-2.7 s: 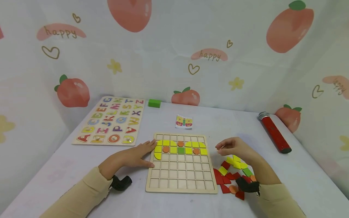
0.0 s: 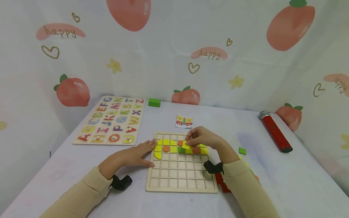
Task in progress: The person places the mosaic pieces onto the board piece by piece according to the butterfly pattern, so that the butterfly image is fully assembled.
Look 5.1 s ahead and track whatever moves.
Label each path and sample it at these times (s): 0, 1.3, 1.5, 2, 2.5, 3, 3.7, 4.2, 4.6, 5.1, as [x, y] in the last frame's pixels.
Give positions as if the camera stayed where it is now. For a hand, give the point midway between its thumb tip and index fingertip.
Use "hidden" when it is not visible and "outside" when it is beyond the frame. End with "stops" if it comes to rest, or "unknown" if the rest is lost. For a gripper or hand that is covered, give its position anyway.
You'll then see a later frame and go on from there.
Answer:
yellow square tile: [187, 145] [165, 156] stops
yellow square tile: [238, 164] [238, 164] [238, 164] [238, 164] [238, 164] [238, 164] [238, 164] [237, 164] [233, 160] [210, 155]
right hand: [185, 144] [164, 155] [164, 155] [167, 154] [189, 149] [215, 151] [235, 162] [235, 167] [230, 161] [208, 154]

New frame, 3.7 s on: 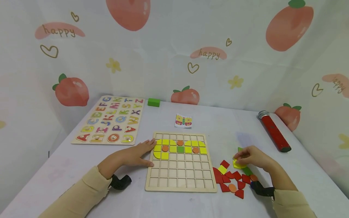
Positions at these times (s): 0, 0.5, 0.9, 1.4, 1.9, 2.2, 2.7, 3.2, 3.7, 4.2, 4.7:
yellow square tile: [237, 164] [237, 164] [232, 160] [209, 155] [187, 152] [177, 154] [173, 156] stops
right hand: [234, 162] [234, 167] [229, 160] [207, 154] [185, 151] [176, 152] [171, 156] [178, 150] [207, 139] [230, 141] [238, 146]

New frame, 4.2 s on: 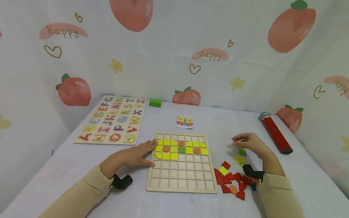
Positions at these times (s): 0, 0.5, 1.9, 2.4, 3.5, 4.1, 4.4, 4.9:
green square tile: [243, 152] [243, 152] [234, 146] [225, 143] [195, 142] [184, 154] [182, 156] [182, 156]
right hand: [231, 142] [240, 147] [234, 144] [224, 142] [194, 141] [183, 153] [181, 155] [181, 156]

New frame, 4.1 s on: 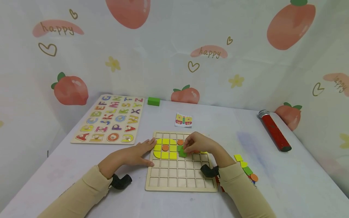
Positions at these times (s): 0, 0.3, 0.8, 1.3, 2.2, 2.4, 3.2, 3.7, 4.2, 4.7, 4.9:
yellow square tile: [223, 169] [223, 169] [223, 169] [223, 169] [223, 169] [223, 169] [222, 169] [222, 167] [207, 156] [191, 156] [190, 156]
right hand: [182, 152] [180, 154] [180, 155] [192, 153] [220, 168] [221, 170] [221, 171] [221, 167] [207, 156] [191, 155] [189, 156]

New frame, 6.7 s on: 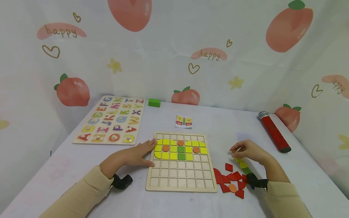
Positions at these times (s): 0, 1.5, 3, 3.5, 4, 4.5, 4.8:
yellow square tile: [238, 159] [219, 153] [197, 157] stops
right hand: [230, 155] [217, 152] [196, 156] [209, 153] [231, 158] [241, 166] [240, 167]

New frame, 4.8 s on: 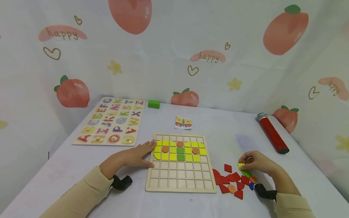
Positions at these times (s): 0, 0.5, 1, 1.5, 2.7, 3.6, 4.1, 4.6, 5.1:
yellow quarter-circle tile: [241, 165] [241, 165] [232, 161] [215, 156] [203, 158] stops
right hand: [239, 167] [239, 168] [229, 161] [213, 156] [204, 157] [208, 158] [214, 170] [213, 174] [213, 175]

